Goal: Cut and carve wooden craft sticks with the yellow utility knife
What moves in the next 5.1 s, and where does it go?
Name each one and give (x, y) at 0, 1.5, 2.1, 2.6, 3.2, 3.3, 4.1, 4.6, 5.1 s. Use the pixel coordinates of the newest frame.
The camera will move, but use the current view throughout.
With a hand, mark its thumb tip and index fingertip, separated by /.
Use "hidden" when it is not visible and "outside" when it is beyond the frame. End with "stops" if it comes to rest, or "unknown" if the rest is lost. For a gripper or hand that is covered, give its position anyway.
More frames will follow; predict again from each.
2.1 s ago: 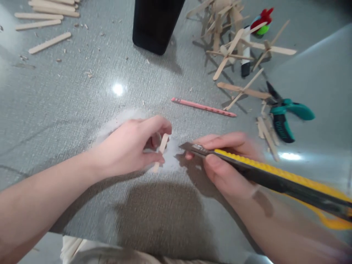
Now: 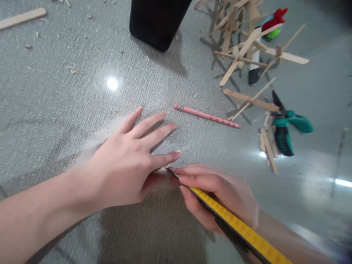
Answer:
yellow utility knife: (234, 226) (234, 226) (210, 237) (266, 222) (244, 216) (243, 215) (277, 210) (190, 150) (178, 138)
slotted wooden craft stick: (167, 167) (167, 168) (164, 170) (161, 164) (158, 164) (158, 164) (160, 168) (152, 174) (146, 166)
left hand: (165, 171)/(179, 157) (162, 175)/(178, 158) (161, 175)/(177, 158) (153, 162)/(146, 172) (145, 162)/(151, 172) (144, 161)/(151, 172) (151, 162)/(151, 167) (133, 179)/(147, 183) (141, 178)/(144, 174)
right hand: (185, 185)/(177, 183) (184, 185)/(180, 186) (179, 192)/(171, 196) (192, 183)/(190, 183) (180, 182)/(172, 183) (180, 184)/(172, 184) (204, 192)/(190, 186) (177, 166)/(192, 166) (246, 154)/(242, 148)

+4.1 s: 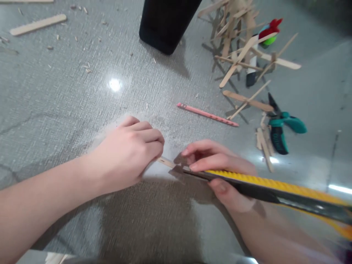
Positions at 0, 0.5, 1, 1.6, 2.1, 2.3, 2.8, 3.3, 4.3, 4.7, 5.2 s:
yellow utility knife: (267, 191) (190, 146) (180, 133) stops
slotted wooden craft stick: (163, 161) (157, 165) (151, 157) (133, 138) (133, 138) (133, 138) (143, 132) (141, 140) (193, 189) (207, 200) (219, 237)
plain wooden craft stick: (39, 25) (39, 25) (39, 25) (39, 25) (40, 23) (88, 71) (184, 170) (182, 172) (192, 186) (191, 183) (186, 197)
left hand: (155, 154)/(155, 160) (141, 166)/(153, 171) (148, 167)/(149, 164) (104, 90)/(100, 77) (39, 28)/(19, 1) (127, 143)/(137, 142) (142, 144)/(136, 137) (141, 152)/(138, 145) (190, 214)/(206, 207) (198, 226)/(222, 214) outside
right hand: (204, 179)/(191, 173) (179, 159)/(193, 160) (243, 150)/(239, 145) (251, 156)/(244, 151) (254, 170)/(240, 166) (247, 200)/(240, 181) (217, 204)/(201, 196) (211, 206)/(197, 197) (231, 241)/(212, 232) (235, 240)/(214, 226) (222, 243)/(210, 245)

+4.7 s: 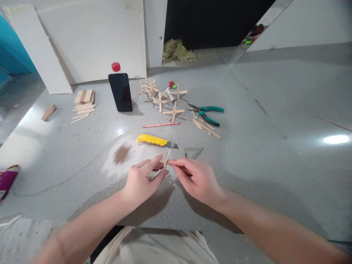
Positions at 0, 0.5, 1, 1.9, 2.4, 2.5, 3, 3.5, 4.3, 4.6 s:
slotted wooden craft stick: (167, 161) (168, 168) (168, 178) (166, 170) (162, 172) (162, 173) (165, 174) (167, 175) (164, 177) (163, 171)
plain wooden craft stick: (169, 164) (168, 172) (166, 179) (170, 173) (169, 175) (168, 176) (168, 173) (169, 175) (165, 176) (164, 173)
left hand: (164, 172)/(166, 159) (167, 181)/(170, 171) (171, 189)/(174, 176) (160, 175)/(165, 173) (159, 177)/(162, 178) (159, 177)/(161, 179) (156, 175)/(158, 176) (159, 182)/(162, 182) (152, 169)/(157, 166) (164, 176)/(165, 174)
right hand: (175, 167)/(168, 167) (172, 172)/(168, 175) (168, 177)/(172, 183) (171, 175)/(170, 180) (169, 178)/(170, 183) (169, 179)/(171, 184) (174, 175)/(169, 178) (172, 178)/(165, 180) (171, 176)/(169, 180) (170, 173)/(168, 178)

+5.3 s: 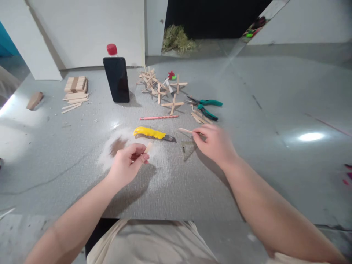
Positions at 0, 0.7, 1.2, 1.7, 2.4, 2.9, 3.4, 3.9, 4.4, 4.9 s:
yellow utility knife: (155, 134) (158, 139) (162, 143) (165, 150) (173, 165) (166, 160) stops
slotted wooden craft stick: (147, 151) (155, 155) (151, 150) (147, 149) (146, 147) (149, 148) (150, 149) stops
left hand: (145, 155)/(146, 154) (148, 156)/(156, 152) (149, 157)/(150, 152) (146, 155)/(145, 149) (146, 152)/(145, 147) (148, 155)/(146, 148) (148, 157)/(146, 149) (146, 157)/(143, 152) (147, 156)/(143, 149) (146, 156)/(145, 151)
right hand: (194, 133)/(191, 136) (172, 142)/(165, 135) (171, 141)/(163, 140) unknown

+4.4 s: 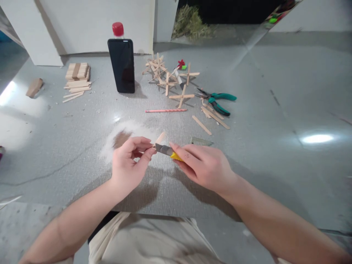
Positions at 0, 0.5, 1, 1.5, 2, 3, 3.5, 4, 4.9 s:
yellow utility knife: (175, 155) (174, 156) (175, 157) (175, 158) (174, 159) (178, 153) (198, 153) (197, 156) (200, 158)
slotted wooden craft stick: (156, 144) (155, 145) (154, 148) (153, 149) (153, 149) (153, 147) (169, 156) (172, 159) (172, 161)
left hand: (153, 150)/(149, 143) (152, 150)/(151, 145) (154, 152)/(152, 147) (153, 152)/(151, 150) (152, 153)/(149, 150) (153, 152)/(150, 147) (166, 160)/(167, 152) (171, 164)/(171, 160) (161, 153)/(165, 152)
right hand: (177, 158)/(169, 142) (176, 159)/(169, 148) (177, 160)/(167, 145) (176, 162)/(167, 145) (175, 161)/(166, 146) (179, 156)/(173, 140) (183, 157)/(186, 145) (182, 159)/(186, 149) (185, 161)/(186, 152)

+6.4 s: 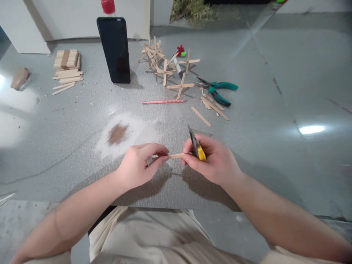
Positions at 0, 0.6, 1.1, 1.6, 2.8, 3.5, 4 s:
yellow utility knife: (199, 148) (195, 152) (210, 138) (204, 144) (188, 160) (183, 159) (189, 165)
slotted wooden craft stick: (173, 156) (176, 158) (178, 153) (177, 155) (159, 139) (160, 140) (162, 141)
left hand: (163, 156)/(166, 156) (165, 161)/(170, 162) (156, 151)/(160, 155) (169, 160)/(172, 156) (154, 148)/(159, 147) stops
right hand: (183, 156)/(188, 157) (181, 158)/(187, 160) (191, 147)/(197, 148) (187, 152)/(191, 153) (184, 159)/(169, 148) (186, 158)/(172, 146) (182, 166)/(178, 172)

